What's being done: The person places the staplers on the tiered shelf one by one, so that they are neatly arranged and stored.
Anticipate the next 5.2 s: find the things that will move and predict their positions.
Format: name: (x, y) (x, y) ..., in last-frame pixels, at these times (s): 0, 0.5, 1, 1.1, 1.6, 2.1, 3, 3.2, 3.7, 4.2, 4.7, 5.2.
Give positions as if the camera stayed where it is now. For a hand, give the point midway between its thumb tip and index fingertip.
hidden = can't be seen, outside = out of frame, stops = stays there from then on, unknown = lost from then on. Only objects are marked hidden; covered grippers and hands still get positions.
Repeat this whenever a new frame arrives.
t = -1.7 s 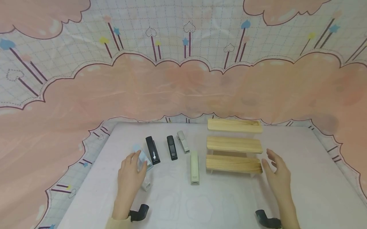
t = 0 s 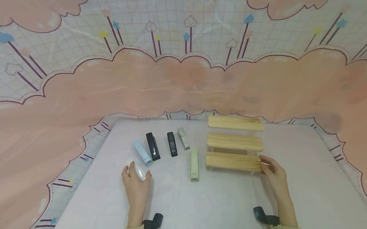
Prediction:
white stapler: (140, 173) (140, 173) (137, 171) (136, 170) (134, 171) (131, 170) (152, 152) (159, 148) (175, 138) (191, 129) (208, 122) (225, 119)
left hand: (136, 167) (136, 167) (133, 167) (132, 167) (129, 167) (127, 166) (146, 150) (154, 147) (171, 138) (186, 128) (202, 121) (218, 117)

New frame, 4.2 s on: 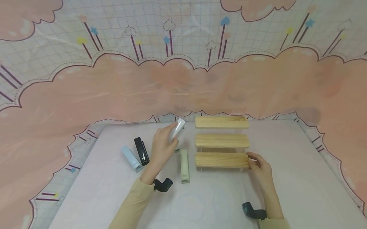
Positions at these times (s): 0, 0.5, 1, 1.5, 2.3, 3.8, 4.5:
white stapler: (177, 130) (193, 122) (209, 118) (226, 116) (243, 115) (241, 116) (239, 117)
left hand: (172, 130) (188, 122) (204, 117) (220, 113) (238, 112) (241, 113) (227, 107)

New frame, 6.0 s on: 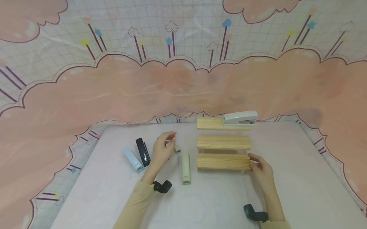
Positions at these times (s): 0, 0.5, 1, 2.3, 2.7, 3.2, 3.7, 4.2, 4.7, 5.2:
light blue stapler: (133, 160) (133, 160) (133, 160) (132, 159) (132, 158) (131, 157) (128, 158) (124, 155) (127, 148) (139, 139)
left hand: (171, 136) (154, 146) (133, 149) (126, 157) (127, 156) (126, 156) (123, 157) (120, 155) (122, 148) (133, 139)

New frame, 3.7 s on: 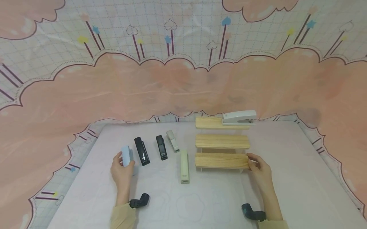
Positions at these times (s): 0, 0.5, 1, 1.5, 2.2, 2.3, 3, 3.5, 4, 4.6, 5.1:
light blue stapler: (127, 157) (122, 154) (126, 148) (138, 138) (158, 126) (161, 125) (184, 120) (196, 118) (203, 116) (206, 116) (207, 116)
left hand: (122, 156) (118, 154) (121, 147) (132, 138) (153, 126) (156, 125) (179, 120) (190, 117) (198, 113) (202, 112) (204, 114)

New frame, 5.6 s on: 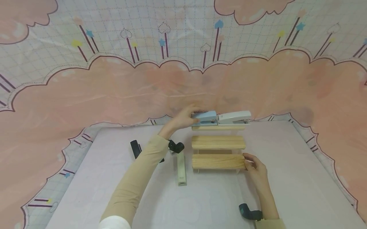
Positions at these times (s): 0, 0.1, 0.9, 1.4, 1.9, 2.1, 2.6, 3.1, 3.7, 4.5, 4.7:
left hand: (199, 115) (199, 115) (184, 114) (175, 126) (171, 141) (171, 147) (172, 159) (175, 164) stops

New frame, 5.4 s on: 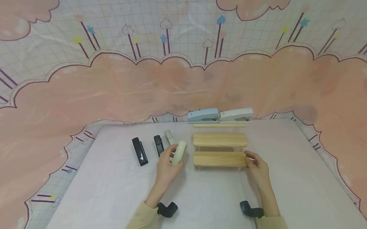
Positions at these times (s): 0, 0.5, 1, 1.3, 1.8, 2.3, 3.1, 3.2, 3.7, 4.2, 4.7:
pale green stapler: (179, 154) (184, 146) (202, 137) (212, 132) (227, 135) (235, 134) stops
left hand: (175, 153) (182, 145) (198, 136) (209, 132) (224, 133) (232, 131) stops

